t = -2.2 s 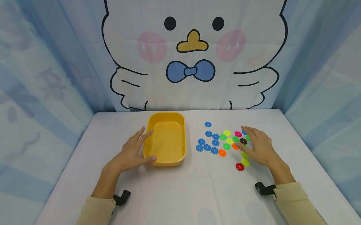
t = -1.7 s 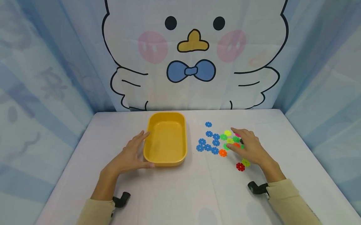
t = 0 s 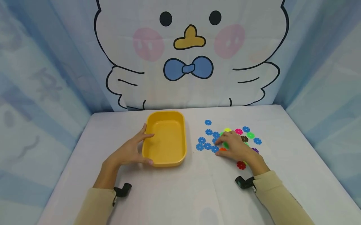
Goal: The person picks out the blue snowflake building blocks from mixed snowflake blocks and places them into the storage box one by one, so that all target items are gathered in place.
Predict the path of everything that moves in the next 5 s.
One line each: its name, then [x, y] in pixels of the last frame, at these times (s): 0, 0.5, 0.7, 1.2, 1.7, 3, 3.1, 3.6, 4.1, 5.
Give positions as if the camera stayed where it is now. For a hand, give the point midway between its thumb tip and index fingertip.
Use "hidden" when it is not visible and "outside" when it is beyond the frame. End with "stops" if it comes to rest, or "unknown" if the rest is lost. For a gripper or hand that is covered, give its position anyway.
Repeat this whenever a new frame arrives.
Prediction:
blue snowflake block: [215, 149] [215, 149] [215, 149] [216, 148] [215, 150] [208, 139] [207, 137] [207, 136] [202, 130] [187, 121]
right hand: [216, 149] [215, 149] [214, 149] [213, 149] [213, 151] [206, 140] [205, 139] [205, 136] [200, 132] [185, 123]

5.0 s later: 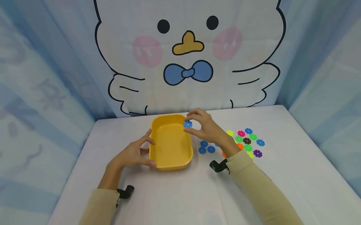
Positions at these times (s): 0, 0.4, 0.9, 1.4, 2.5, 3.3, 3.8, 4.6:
blue snowflake block: [188, 124] [182, 125] [175, 121] [169, 119] [160, 124] [161, 131] [163, 131] hidden
right hand: [186, 127] [179, 127] [173, 122] [167, 121] [159, 125] [160, 132] [162, 132] [160, 128]

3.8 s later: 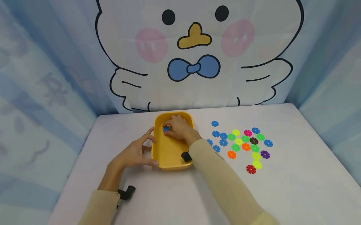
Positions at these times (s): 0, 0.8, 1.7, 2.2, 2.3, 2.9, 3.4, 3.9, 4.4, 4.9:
right hand: [165, 130] [163, 126] [167, 127] [179, 127] [182, 126] [194, 127] [201, 135] [206, 146] [206, 149] [206, 151]

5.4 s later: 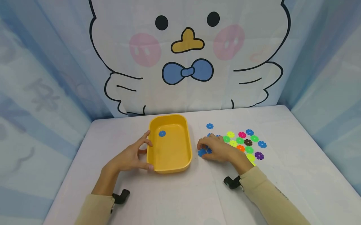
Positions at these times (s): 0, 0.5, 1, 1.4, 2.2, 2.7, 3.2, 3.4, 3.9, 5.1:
blue snowflake block: [202, 153] [203, 154] [202, 148] [200, 143] [192, 135] [185, 131] [177, 128] [173, 128] [162, 127] [159, 136]
right hand: [200, 154] [201, 156] [201, 150] [198, 145] [190, 137] [184, 133] [175, 130] [171, 129] [161, 129] [159, 138]

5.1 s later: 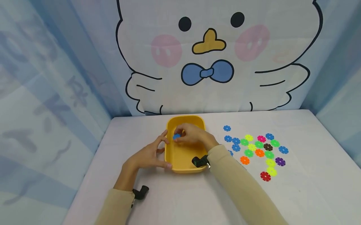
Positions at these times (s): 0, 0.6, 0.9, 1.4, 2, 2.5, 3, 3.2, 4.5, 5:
right hand: [176, 138] [176, 138] [176, 140] [176, 140] [180, 135] [194, 132] [206, 127] [212, 130] [226, 146] [227, 151]

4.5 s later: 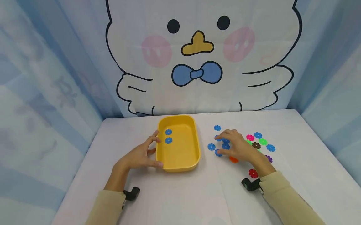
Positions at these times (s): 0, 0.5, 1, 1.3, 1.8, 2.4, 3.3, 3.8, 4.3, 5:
blue snowflake block: [218, 153] [218, 153] [218, 153] [218, 151] [219, 152] [217, 149] [210, 139] [202, 134] [193, 132] [182, 131]
right hand: [216, 145] [217, 150] [218, 153] [218, 152] [216, 153] [215, 151] [208, 140] [201, 136] [192, 134] [181, 133]

